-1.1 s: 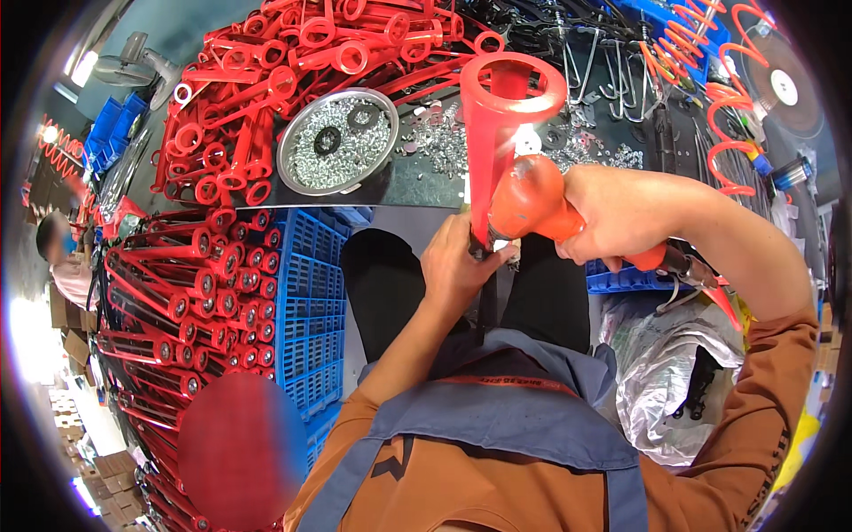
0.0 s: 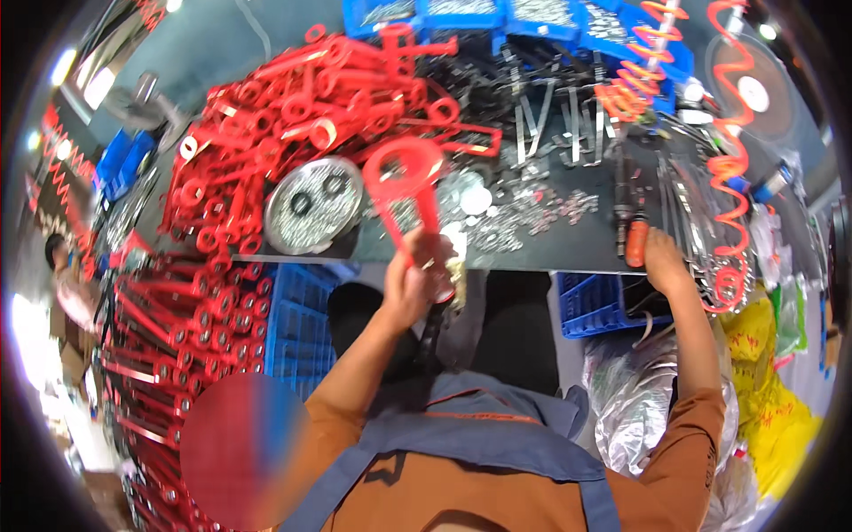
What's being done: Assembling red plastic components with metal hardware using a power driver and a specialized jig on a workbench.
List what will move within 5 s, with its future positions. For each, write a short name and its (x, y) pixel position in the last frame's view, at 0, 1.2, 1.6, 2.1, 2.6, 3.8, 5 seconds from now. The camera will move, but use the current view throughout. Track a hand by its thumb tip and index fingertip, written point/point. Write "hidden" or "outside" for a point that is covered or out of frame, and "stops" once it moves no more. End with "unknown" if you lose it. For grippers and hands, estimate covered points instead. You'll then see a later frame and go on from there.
red ring-ended frame with black handle: (414, 215) (469, 238) (434, 221) (450, 184) (469, 201) (416, 214) (437, 207)
black straight pneumatic driver: (622, 197) (622, 197) (622, 197) (622, 197) (622, 197) (587, 184) (381, 12)
left hand: (415, 268)/(426, 226) (454, 289)/(445, 242) (454, 256)/(436, 237) (469, 232)/(454, 213) (471, 248)/(463, 222) (436, 242)/(439, 230) (448, 239)/(454, 231)
right hand: (651, 253)/(648, 235) (456, 238)/(454, 221) (473, 211)/(466, 192) (452, 185)/(441, 162) (623, 177)/(650, 162) (555, 186)/(568, 174) (344, 73)/(363, 46)

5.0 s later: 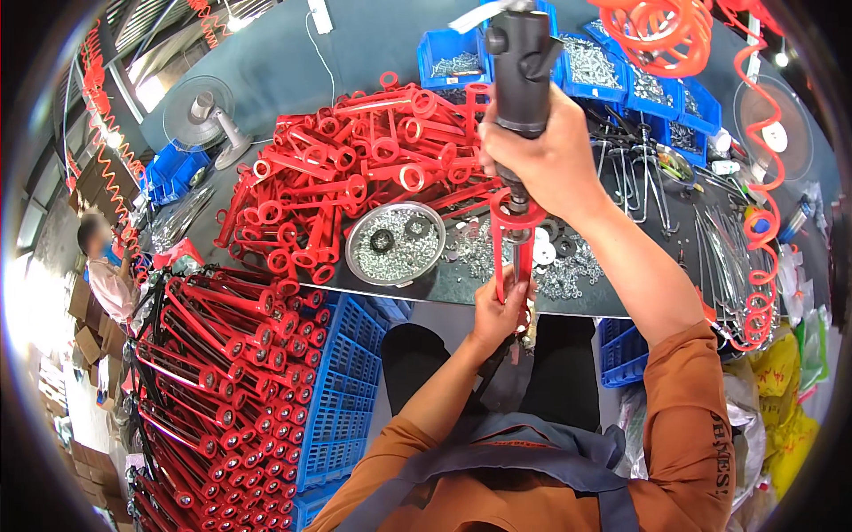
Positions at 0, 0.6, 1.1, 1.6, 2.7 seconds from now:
red ring-ended frame with black handle: (514, 253) (507, 251) (484, 249) (378, 293) (179, 355)
black straight pneumatic driver: (520, 88) (667, 98) (666, 246) (666, 246) hidden
left hand: (523, 281)/(527, 275) (517, 280)/(520, 272) (490, 279)/(503, 275) (377, 313)/(414, 280) (179, 320)/(164, 307)
right hand: (482, 130)/(493, 109) (637, 88)/(638, 83) (627, 261)/(643, 239) (509, 334)/(479, 325) (483, 384)/(478, 382)

